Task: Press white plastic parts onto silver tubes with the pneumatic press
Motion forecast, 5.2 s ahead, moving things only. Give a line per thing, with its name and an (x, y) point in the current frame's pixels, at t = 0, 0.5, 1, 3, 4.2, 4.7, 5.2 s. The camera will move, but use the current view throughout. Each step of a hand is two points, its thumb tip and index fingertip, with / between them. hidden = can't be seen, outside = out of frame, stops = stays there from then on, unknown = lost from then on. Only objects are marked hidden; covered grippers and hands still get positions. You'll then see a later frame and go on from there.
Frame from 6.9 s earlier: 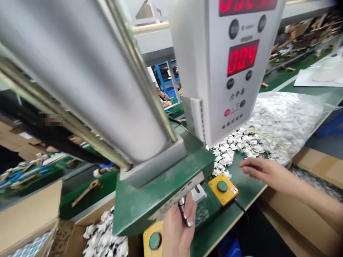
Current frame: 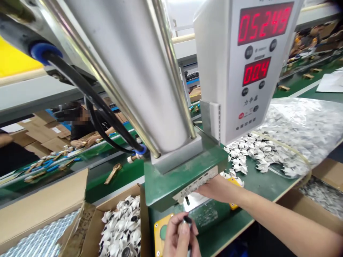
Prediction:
bunch of short silver tubes: hidden outside (188, 224) hidden hidden hidden (195, 213)
right hand: (192, 191)/(202, 191) (130, 222)/(133, 208) (223, 216)/(214, 214) (237, 199)/(230, 189) (191, 190)/(193, 190) (230, 179)/(221, 180) (257, 170)/(252, 164)

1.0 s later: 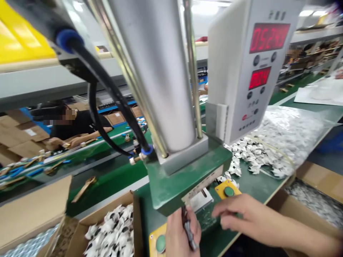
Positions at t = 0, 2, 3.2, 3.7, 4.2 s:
bunch of short silver tubes: (189, 231) hidden hidden hidden (195, 219)
right hand: (223, 219)/(214, 219) (234, 202)/(226, 192) (191, 194)/(192, 194) (228, 181)/(219, 182) (250, 172)/(245, 167)

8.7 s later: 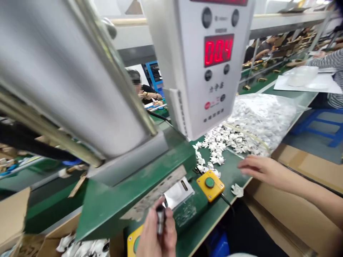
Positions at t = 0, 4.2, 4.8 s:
bunch of short silver tubes: (160, 218) (168, 188) (170, 197)
left hand: (157, 201)/(160, 195) (167, 180)/(167, 178) (174, 182)/(168, 188)
right hand: (240, 173)/(235, 171) (220, 165)/(214, 169) (218, 173)/(219, 174)

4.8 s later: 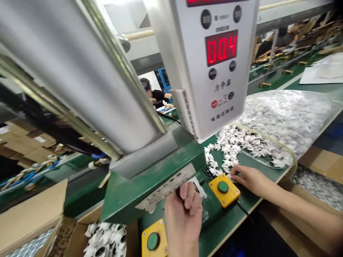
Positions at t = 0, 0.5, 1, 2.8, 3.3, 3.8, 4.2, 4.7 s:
bunch of short silver tubes: (181, 196) hidden hidden hidden hidden (171, 196) (172, 200) (173, 207)
white plastic part: (232, 176) (211, 207) (200, 242) (181, 194) hidden hidden hidden hidden
white plastic part: hidden hidden hidden hidden hidden hidden (228, 166) (206, 191)
left hand: (185, 181)/(179, 186) (198, 205)/(214, 197) (188, 240)/(202, 218) unknown

